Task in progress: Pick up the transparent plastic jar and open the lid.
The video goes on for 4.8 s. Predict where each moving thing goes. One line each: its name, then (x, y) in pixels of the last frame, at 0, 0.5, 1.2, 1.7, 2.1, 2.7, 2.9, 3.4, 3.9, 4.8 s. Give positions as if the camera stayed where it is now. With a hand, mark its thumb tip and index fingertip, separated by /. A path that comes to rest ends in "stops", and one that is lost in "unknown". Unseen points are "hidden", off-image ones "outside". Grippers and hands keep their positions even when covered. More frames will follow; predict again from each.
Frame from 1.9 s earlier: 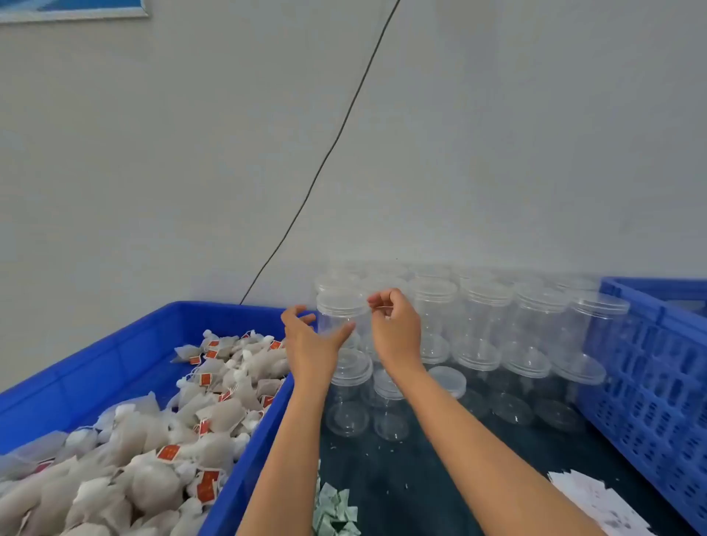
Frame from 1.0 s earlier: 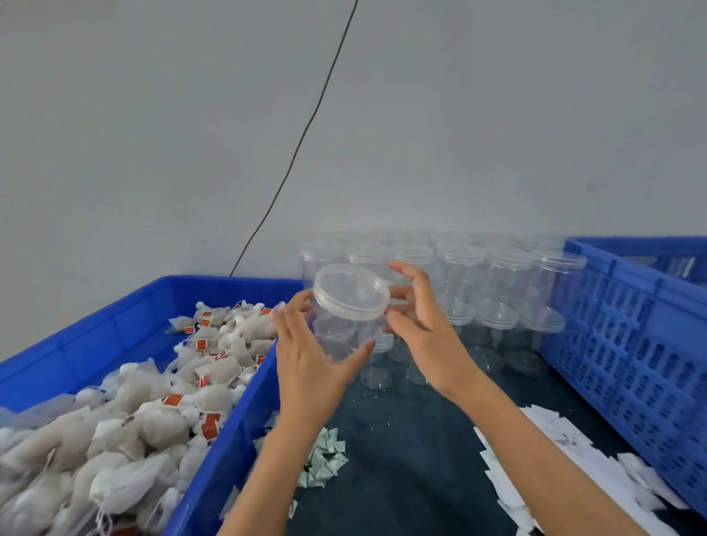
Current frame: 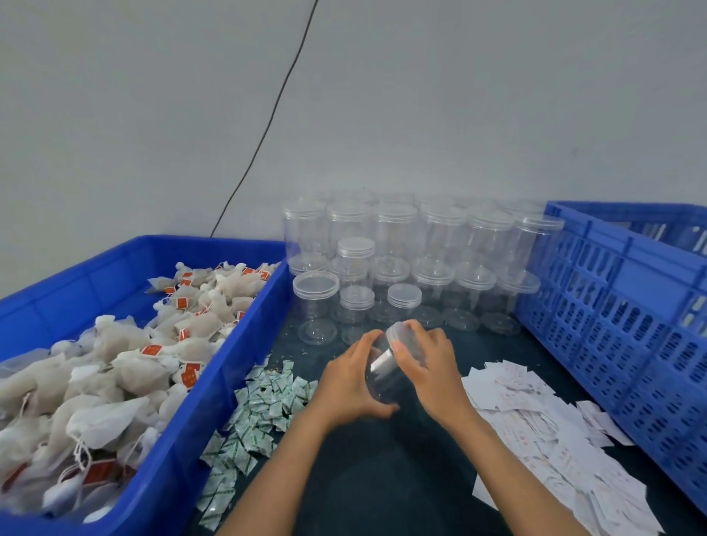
transparent plastic jar: (386, 366) (380, 368) (386, 368) (389, 367) (380, 372) (382, 370) (383, 372) (366, 372) (367, 372) (363, 364)
clear round jar lid: (405, 346) (408, 350) (413, 351) (417, 354) (410, 363) (413, 354) (417, 359) (446, 353) (413, 390) (411, 391)
left hand: (400, 409)/(387, 335) (396, 412)/(384, 335) (392, 411)/(384, 333) (392, 414)/(390, 336) (385, 412)/(382, 339) (387, 415)/(384, 337) (387, 415)/(388, 337) (381, 409)/(359, 334) (391, 410)/(350, 338) (270, 319)/(265, 294)
right hand: (391, 341)/(395, 329) (395, 335)/(401, 334) (387, 343)/(399, 311) (389, 354)/(397, 322) (417, 378)/(375, 341) (399, 389)/(392, 319) (393, 364)/(400, 328) (423, 375)/(447, 334) (402, 413)/(418, 367) (338, 308)/(320, 293)

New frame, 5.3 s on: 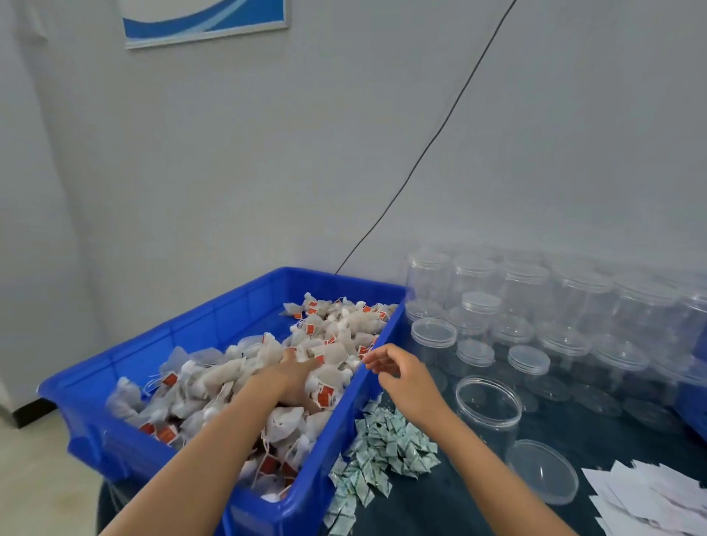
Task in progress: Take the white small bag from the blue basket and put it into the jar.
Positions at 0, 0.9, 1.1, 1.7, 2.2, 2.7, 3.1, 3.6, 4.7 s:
bunch of small white bags with red tags: hidden (306, 334) (304, 331) (324, 333) (344, 328) (347, 324) (355, 329) (344, 343) (349, 343)
left hand: (320, 411)/(320, 356) (311, 314)/(305, 317) (304, 309)/(300, 311) (326, 306)/(323, 318) (337, 323)/(336, 314) (325, 334)/(321, 315) (332, 343)/(324, 344) (309, 368)/(301, 361) (323, 347)/(320, 353)
right hand: (385, 375)/(364, 364) (297, 363)/(312, 322) (295, 351)/(309, 331) (321, 338)/(331, 337) (361, 315)/(351, 318) (345, 309)/(339, 311) (356, 310)/(348, 309) (338, 325)/(338, 324) (350, 324)/(342, 328)

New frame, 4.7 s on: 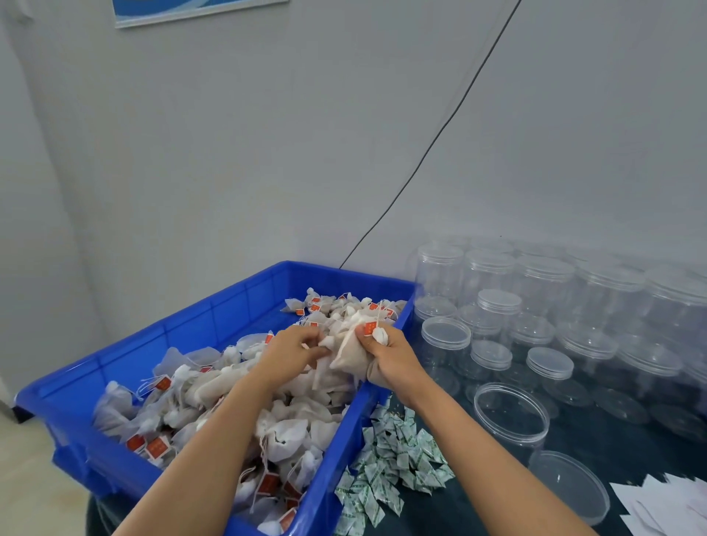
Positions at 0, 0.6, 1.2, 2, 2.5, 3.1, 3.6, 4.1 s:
bunch of small white bags with red tags: (357, 347) (360, 336) (437, 321) (570, 361) (558, 378) (566, 370) (572, 381) (556, 382)
small white bag with red tag: hidden hidden (340, 344) (482, 370) (492, 467) stops
left hand: (327, 350)/(324, 357) (327, 344)/(333, 326) (343, 324)/(339, 330) (495, 342)/(489, 336) (516, 347)/(534, 348) (515, 379)/(516, 349) (514, 358)/(523, 354) (515, 372)/(507, 368)
right hand: (357, 326)/(348, 330) (355, 317)/(350, 326) (437, 299)/(428, 303) (576, 333)/(560, 331) (570, 356)/(543, 350) (579, 347)/(559, 344) (573, 351)/(563, 350) (555, 354)/(546, 349)

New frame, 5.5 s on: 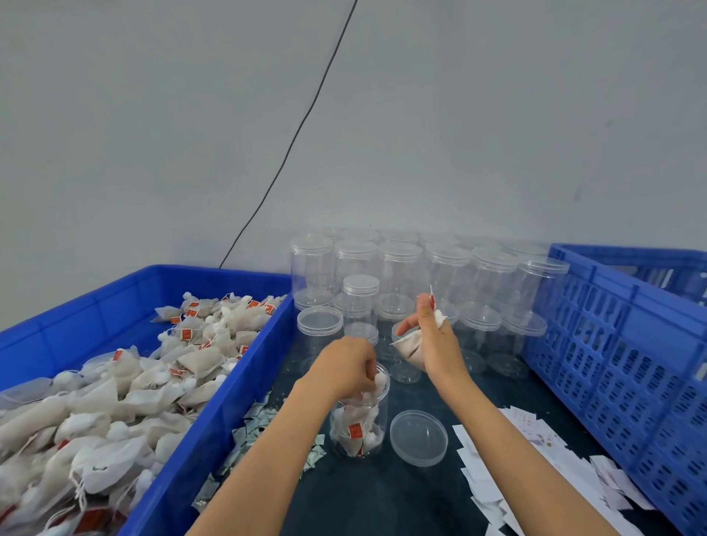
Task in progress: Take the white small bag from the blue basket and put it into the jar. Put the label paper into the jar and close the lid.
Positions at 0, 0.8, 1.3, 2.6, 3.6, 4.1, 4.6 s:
bunch of small white bags with red tags: (418, 339) (354, 380) (352, 410) (357, 421) (359, 415) (356, 424) (357, 421)
white label paper: hidden hidden hidden hidden (431, 373) (353, 397) (365, 400)
small green and white sachet: hidden hidden (292, 420) hidden (365, 399) hidden hidden
left hand: (369, 378)/(371, 377) (292, 361)/(314, 362) (300, 425)/(303, 409) (362, 365)/(361, 350) (378, 411)/(342, 360) (381, 420)/(347, 373) (383, 421)/(347, 372)
right hand: (424, 294)/(399, 337) (349, 369)/(359, 355) (345, 383)/(353, 396) (470, 422)/(460, 410) (433, 362)/(435, 370) (347, 387)/(345, 385) (367, 350)/(366, 350)

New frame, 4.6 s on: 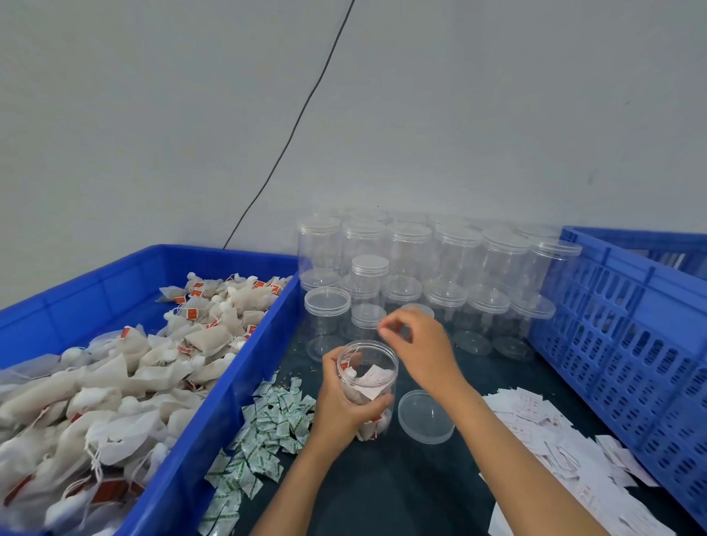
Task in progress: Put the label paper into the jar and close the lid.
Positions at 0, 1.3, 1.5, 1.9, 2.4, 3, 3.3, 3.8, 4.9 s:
transparent plastic jar: (368, 390) (363, 372) (355, 352) (358, 365) (354, 364) (358, 360) (357, 357) (362, 360) (564, 214)
clear round jar lid: (425, 417) (383, 348) (396, 330) (379, 341) (379, 334) (377, 327) (373, 326) (370, 330) (568, 172)
bunch of small white bags with red tags: (368, 399) (360, 379) (353, 355) (350, 370) (357, 367) (357, 366) (354, 367) (359, 370) (565, 221)
white label paper: (374, 379) hidden hidden (382, 358) (381, 354) (379, 350) hidden hidden hidden
left hand: (394, 400)/(357, 351) (394, 408)/(356, 338) (365, 375)/(330, 334) (335, 351)/(373, 371) (356, 363)/(366, 358) (344, 357)/(372, 364) (345, 366)/(370, 361) (332, 356)/(377, 366) (523, 216)/(484, 205)
right hand: (377, 330)/(376, 329) (357, 358)/(360, 309) (366, 326)/(379, 284) (359, 346)/(346, 304) (358, 316)/(354, 297) (357, 317)/(357, 293) (353, 340)/(350, 294) (353, 332)/(352, 295) (546, 183)/(596, 134)

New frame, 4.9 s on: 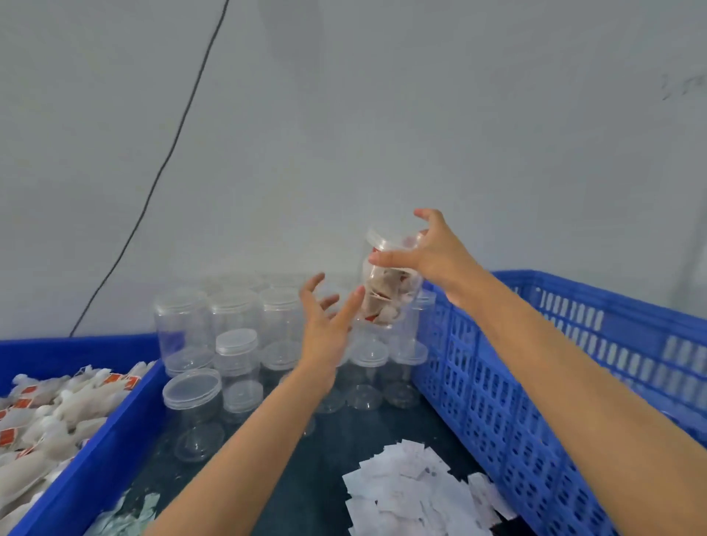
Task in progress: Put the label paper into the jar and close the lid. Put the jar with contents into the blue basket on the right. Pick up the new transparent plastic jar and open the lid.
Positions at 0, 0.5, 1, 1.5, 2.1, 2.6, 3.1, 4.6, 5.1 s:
transparent plastic jar: (390, 282) (486, 267) (480, 326) (478, 324) hidden hidden hidden hidden hidden
clear round jar lid: (394, 242) (484, 243) (481, 272) (478, 295) hidden hidden hidden hidden hidden
bunch of small white bags with red tags: (388, 291) (486, 271) hidden hidden hidden hidden hidden hidden hidden
transparent plastic jar with lid: (331, 324) (331, 324) (331, 324) (331, 324) (331, 324) (331, 324) (331, 319) (327, 377) (263, 472)
left hand: (360, 285)/(332, 274) (447, 266)/(471, 225) (458, 273)/(462, 299) (453, 266)/(461, 284) (359, 278)/(375, 282) (289, 336)/(290, 311) (329, 353)/(311, 326) (335, 421)/(291, 367) (294, 500)/(246, 452)
right hand: (368, 257)/(410, 209) (456, 247)/(493, 223) (463, 318)/(467, 318) (457, 307)/(456, 315) (399, 279)/(388, 276) (336, 335)/(332, 323) (338, 346)/(346, 328) (300, 400)/(335, 371) (261, 494)/(277, 410)

